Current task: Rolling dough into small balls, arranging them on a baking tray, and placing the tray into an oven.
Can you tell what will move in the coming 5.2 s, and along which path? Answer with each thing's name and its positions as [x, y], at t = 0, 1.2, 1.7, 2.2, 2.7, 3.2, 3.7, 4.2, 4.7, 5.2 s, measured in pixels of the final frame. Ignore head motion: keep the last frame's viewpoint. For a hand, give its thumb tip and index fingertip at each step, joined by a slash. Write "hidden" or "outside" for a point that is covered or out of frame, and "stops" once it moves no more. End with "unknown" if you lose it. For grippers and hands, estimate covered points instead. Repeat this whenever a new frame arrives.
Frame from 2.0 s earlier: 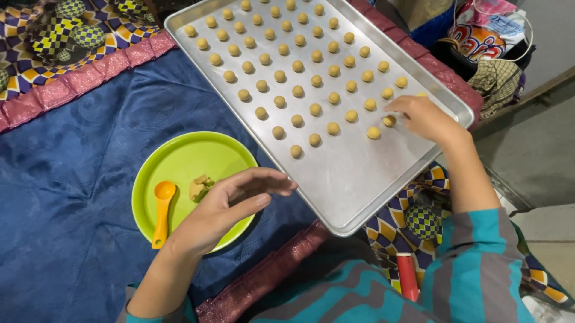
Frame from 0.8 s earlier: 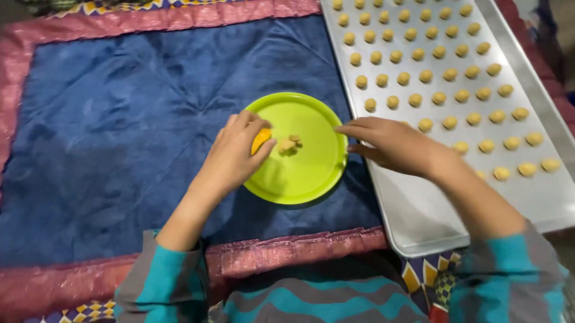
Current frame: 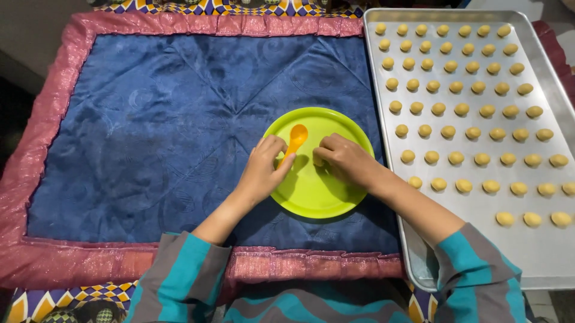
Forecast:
orange plastic measuring spoon: [293, 146] [282, 138] [300, 145] [307, 158] [313, 159] [313, 166] [314, 166] [313, 167] [302, 148] [296, 142]
yellow dough piece: hidden [334, 140] [328, 135] [319, 148] [326, 148] [328, 156] [328, 155] [321, 145] [313, 135] [305, 129]
left hand: [294, 155]/[286, 156] [283, 144]/[287, 148] [296, 155]/[300, 155] [306, 164]/[309, 164] [308, 166]/[309, 165] [311, 171]/[313, 170] [312, 172]/[313, 169] [311, 174]/[313, 173] [298, 158]/[301, 156] [293, 152]/[296, 153]
right hand: [323, 157]/[323, 159] [328, 154]/[317, 119] [340, 147]/[319, 113] [322, 150]/[318, 143] [342, 132]/[321, 116] [328, 148]/[316, 154] [329, 152]/[315, 154] [327, 150]/[316, 156] [328, 140]/[314, 129] [323, 158]/[321, 157]

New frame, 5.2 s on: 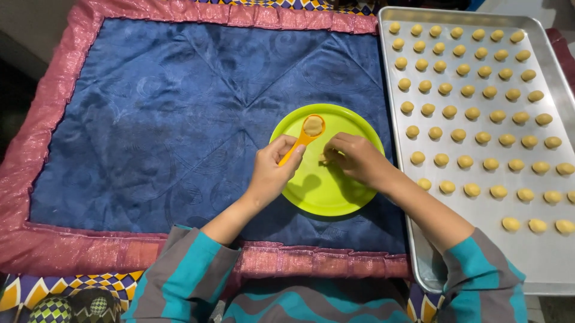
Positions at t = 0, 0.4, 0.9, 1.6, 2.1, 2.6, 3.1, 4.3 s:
orange plastic measuring spoon: [304, 138] [305, 141] [308, 144] [309, 146] [319, 158] [319, 160] [317, 162] [291, 142]
yellow dough piece: [313, 126] [314, 128] [318, 131] [319, 135] [332, 145] [334, 147] [328, 148] [347, 142]
yellow dough piece: [324, 161] [339, 151] [336, 150] [333, 145] hidden hidden hidden [330, 147]
left hand: [301, 148]/[304, 150] [302, 149]/[305, 151] [305, 151]/[307, 153] [305, 153]/[307, 154] [315, 164]/[316, 164] [315, 166]/[316, 165] [316, 167]/[316, 167] [304, 151]/[288, 124]
right hand: [329, 155]/[328, 155] [345, 145]/[337, 153] [345, 145]/[335, 145] [347, 143]/[341, 140] [334, 152]/[322, 138] [332, 149]/[323, 139] [326, 152]/[318, 140] [350, 148]/[338, 129]

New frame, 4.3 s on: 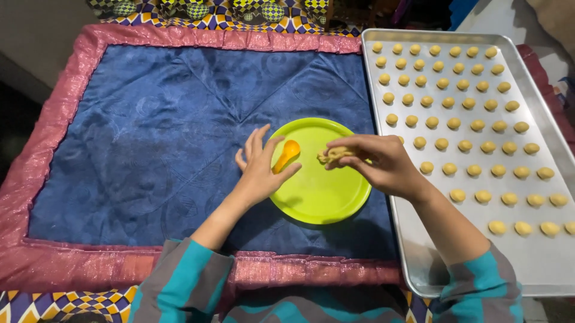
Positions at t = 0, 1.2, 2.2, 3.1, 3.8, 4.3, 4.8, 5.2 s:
left hand: [299, 164]/[284, 140] [367, 172]/[385, 136] [326, 120]/[366, 102] [365, 150]/[412, 149] [352, 139]/[382, 122] [376, 162]/[411, 150] [354, 169]/[369, 116] [337, 227]/[355, 126]
right hand: [341, 159]/[328, 142] [331, 202]/[311, 152] [319, 234]/[293, 166] [336, 246]/[290, 187] [336, 209]/[317, 141] [349, 195]/[330, 128] [324, 224]/[307, 153] [330, 240]/[300, 174]

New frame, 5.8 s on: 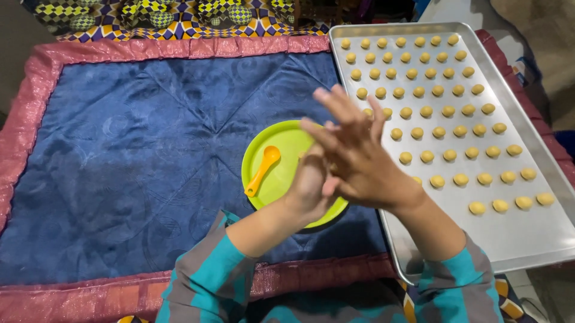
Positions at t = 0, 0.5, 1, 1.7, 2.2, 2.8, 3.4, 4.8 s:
yellow dough piece: hidden [300, 148] [353, 141] [354, 146] [355, 149] [349, 149] [349, 152] [350, 163]
left hand: [328, 132]/[358, 131] [288, 104]/[324, 98] [351, 146]/[367, 109] [353, 152]/[363, 115] [354, 154]/[367, 124] [352, 157]/[365, 121] [353, 159]/[366, 126] [349, 155]/[361, 130]
right hand: [321, 185]/[300, 122] [310, 168]/[300, 137] [342, 151]/[346, 124] [345, 144]/[349, 139] [348, 149]/[356, 138] [337, 153]/[346, 134] [342, 144]/[345, 136] [339, 150]/[341, 145]

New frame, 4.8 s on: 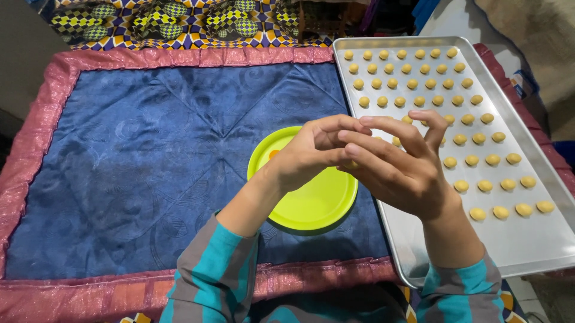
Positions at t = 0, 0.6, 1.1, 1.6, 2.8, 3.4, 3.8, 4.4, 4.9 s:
orange plastic measuring spoon: [273, 155] [273, 155] [273, 155] hidden hidden [269, 162] [280, 171] [285, 173] [286, 172]
yellow dough piece: [351, 162] [358, 162] [364, 162] [494, 149] [440, 209] stops
yellow dough piece: hidden hidden hidden hidden hidden [296, 150] [286, 156] [295, 163] [297, 160]
left hand: [350, 156]/[363, 133] [350, 148]/[364, 127] [355, 172]/[372, 131] [352, 131]/[355, 128] [323, 177]/[331, 157] [268, 169]/[260, 171] [278, 172]/[280, 177] [283, 177]/[281, 180] [284, 177]/[282, 179]
right hand: [341, 152]/[343, 146] [342, 146]/[342, 143] [359, 185]/[350, 134] [479, 167]/[483, 143] [364, 168]/[353, 144] [294, 155]/[290, 144] [288, 160]/[279, 149] [296, 161]/[284, 159] [293, 169]/[283, 160]

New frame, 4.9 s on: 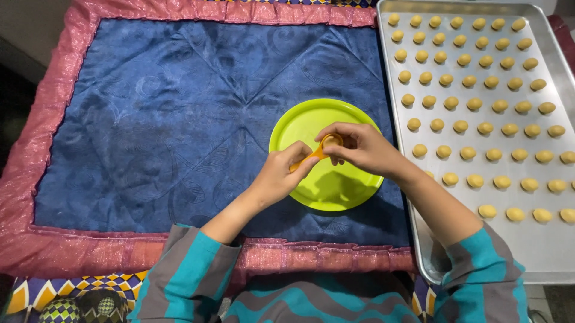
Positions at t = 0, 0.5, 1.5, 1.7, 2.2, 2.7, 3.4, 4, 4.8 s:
orange plastic measuring spoon: [317, 153] [317, 157] [314, 152] [301, 145] [297, 146] [297, 169] stops
yellow dough piece: [331, 142] hidden hidden [346, 113] [347, 115] [348, 146] hidden hidden hidden
left hand: [315, 159]/[312, 161] [315, 160]/[312, 162] [312, 156]/[308, 157] [298, 149]/[291, 151] [297, 143]/[285, 125] [369, 118]/[404, 14] [358, 90]/[391, 69] [374, 201]/[430, 119] [388, 154]/[415, 118]
right hand: [325, 150]/[316, 140] [327, 144]/[318, 145] [327, 133]/[318, 124] [339, 117]/[333, 103] [339, 125]/[337, 99] [343, 133]/[356, 138] [353, 161]/[359, 68] [353, 217]/[325, 138] [365, 197]/[336, 113]

